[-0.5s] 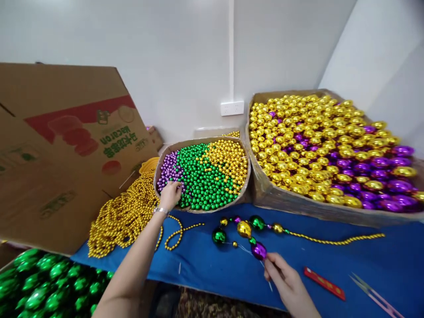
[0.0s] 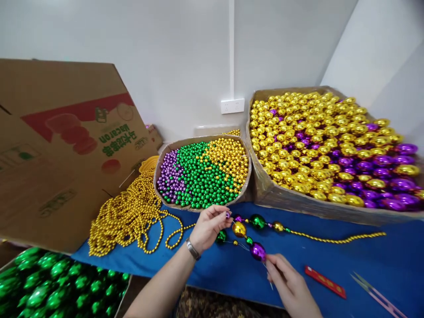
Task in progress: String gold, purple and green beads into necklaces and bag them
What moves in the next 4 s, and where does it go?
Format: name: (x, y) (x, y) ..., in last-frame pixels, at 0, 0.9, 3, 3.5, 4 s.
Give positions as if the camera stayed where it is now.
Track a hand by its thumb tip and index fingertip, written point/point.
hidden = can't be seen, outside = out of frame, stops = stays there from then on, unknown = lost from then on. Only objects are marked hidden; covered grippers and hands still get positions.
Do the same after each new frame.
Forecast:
purple oval bead: (258, 252) (266, 258) (204, 239) stops
small green bead: (250, 241) hidden (212, 246) stops
gold oval bead: (239, 229) (261, 250) (220, 246) stops
small purple bead: (228, 215) hidden (231, 249) stops
left hand: (226, 213)/(227, 210) (263, 242)/(264, 244) (167, 261)/(170, 258) (117, 279)/(112, 275) (129, 245)/(137, 238)
right hand: (267, 262)/(262, 263) (276, 257)/(272, 246) unknown

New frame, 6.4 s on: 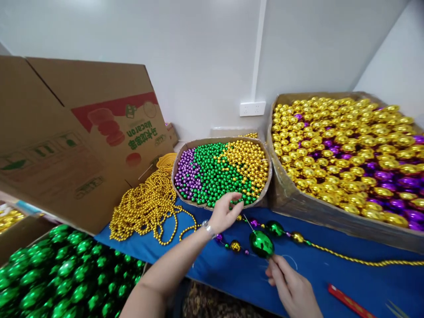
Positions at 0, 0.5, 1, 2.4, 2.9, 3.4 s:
long beading needle: (250, 225) (260, 225) (251, 231) (305, 277) (321, 253) (335, 234)
large green bead: (262, 244) (272, 245) (263, 249) hidden hidden (230, 247)
small gold bead: hidden hidden (242, 214) hidden hidden (246, 251)
left hand: (243, 204)/(245, 197) (251, 189)/(252, 187) (241, 212)/(240, 210) (306, 294)/(304, 276) (246, 249)/(246, 245) (137, 273)/(134, 274)
right hand: (272, 265)/(265, 261) (285, 268)/(277, 261) (279, 271)/(269, 263) (320, 272)/(305, 260) unknown

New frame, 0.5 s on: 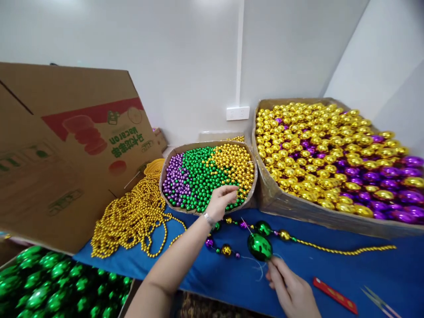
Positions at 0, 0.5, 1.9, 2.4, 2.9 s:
long beading needle: (247, 227) (239, 234) (288, 276) (302, 250) (313, 230)
large green bead: (260, 246) (252, 251) hidden hidden (220, 252)
small gold bead: hidden (230, 218) hidden hidden (235, 255)
left hand: (237, 192)/(239, 190) (228, 216)/(227, 214) (293, 291)/(290, 274) (236, 253)/(236, 249) (122, 292)/(120, 294)
right hand: (271, 268)/(264, 262) (266, 272)/(257, 265) (301, 269)/(288, 259) unknown

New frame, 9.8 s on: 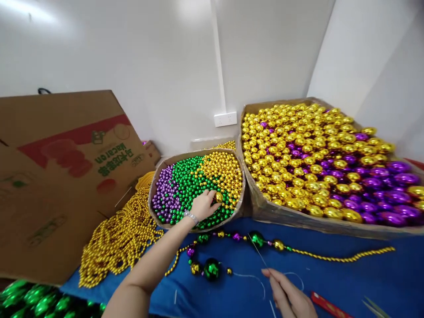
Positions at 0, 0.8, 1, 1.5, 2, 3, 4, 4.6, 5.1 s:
long beading needle: hidden (236, 251) (236, 250) (235, 259) (232, 269) (228, 250) (224, 255) (225, 258) (225, 245)
purple oval bead: (222, 192) (215, 227) (212, 228) (206, 233) (211, 241) (242, 271) (236, 273) (236, 273) (240, 267)
small green bead: hidden hidden hidden hidden hidden (195, 241) (208, 237) (210, 240) (231, 252)
left hand: (220, 202)/(216, 194) (210, 223)/(216, 216) (207, 223)/(215, 219) (202, 227)/(209, 222) (208, 237)/(211, 232) (207, 236)/(207, 226) (206, 232)/(210, 231) (207, 234)/(212, 234) (212, 223)/(208, 211)

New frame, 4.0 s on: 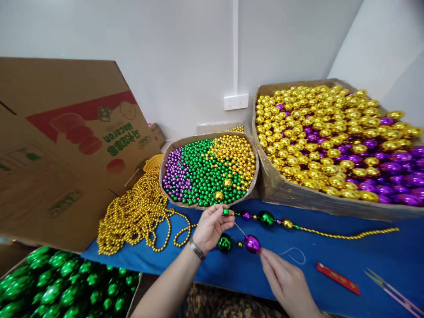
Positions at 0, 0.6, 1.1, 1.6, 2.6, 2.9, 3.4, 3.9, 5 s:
long beading needle: (240, 229) (241, 231) (241, 220) (240, 220) (239, 225) (261, 245) (264, 247) (264, 255) (261, 251)
gold oval bead: (219, 196) (219, 196) (220, 195) (226, 210) (228, 212) (233, 219) (236, 223) (251, 224) (236, 224)
small green bead: (226, 212) (229, 214) (247, 226) (246, 227) (246, 230) (242, 228) (246, 232) (254, 235) (244, 234)
left hand: (224, 207)/(227, 207) (226, 209)/(229, 209) (227, 201)/(223, 190) (226, 209)/(228, 201) (225, 207)/(232, 204) (233, 218)/(236, 209) (241, 228)/(236, 215) (210, 200)/(211, 192) (221, 206)/(222, 207)
right hand: (266, 259)/(256, 251) (266, 259)/(255, 251) (269, 257)/(260, 247) (270, 255)/(260, 246) (271, 256)/(262, 248) (268, 254)/(261, 245) (266, 254)/(262, 247) (261, 250)/(257, 252) (260, 253)/(257, 251)

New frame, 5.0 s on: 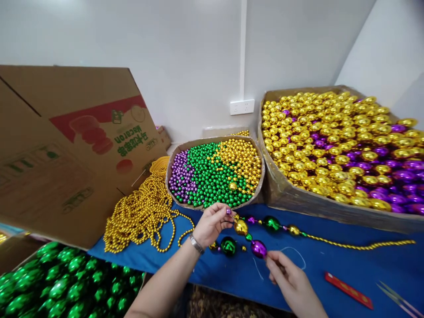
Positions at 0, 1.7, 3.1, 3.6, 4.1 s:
long beading needle: (267, 256) (295, 221) (367, 231) (331, 224) (270, 236)
purple oval bead: (259, 249) hidden (233, 240) stops
gold oval bead: (241, 227) (287, 259) (251, 247) stops
small green bead: (249, 238) hidden (242, 245) stops
small purple bead: (229, 212) hidden (261, 250) stops
left hand: (227, 208)/(228, 209) (306, 285)/(302, 256) unknown
right hand: (266, 258)/(263, 256) (296, 245)/(282, 239) (349, 240)/(338, 233) (320, 245)/(308, 239) (285, 261)/(275, 252)

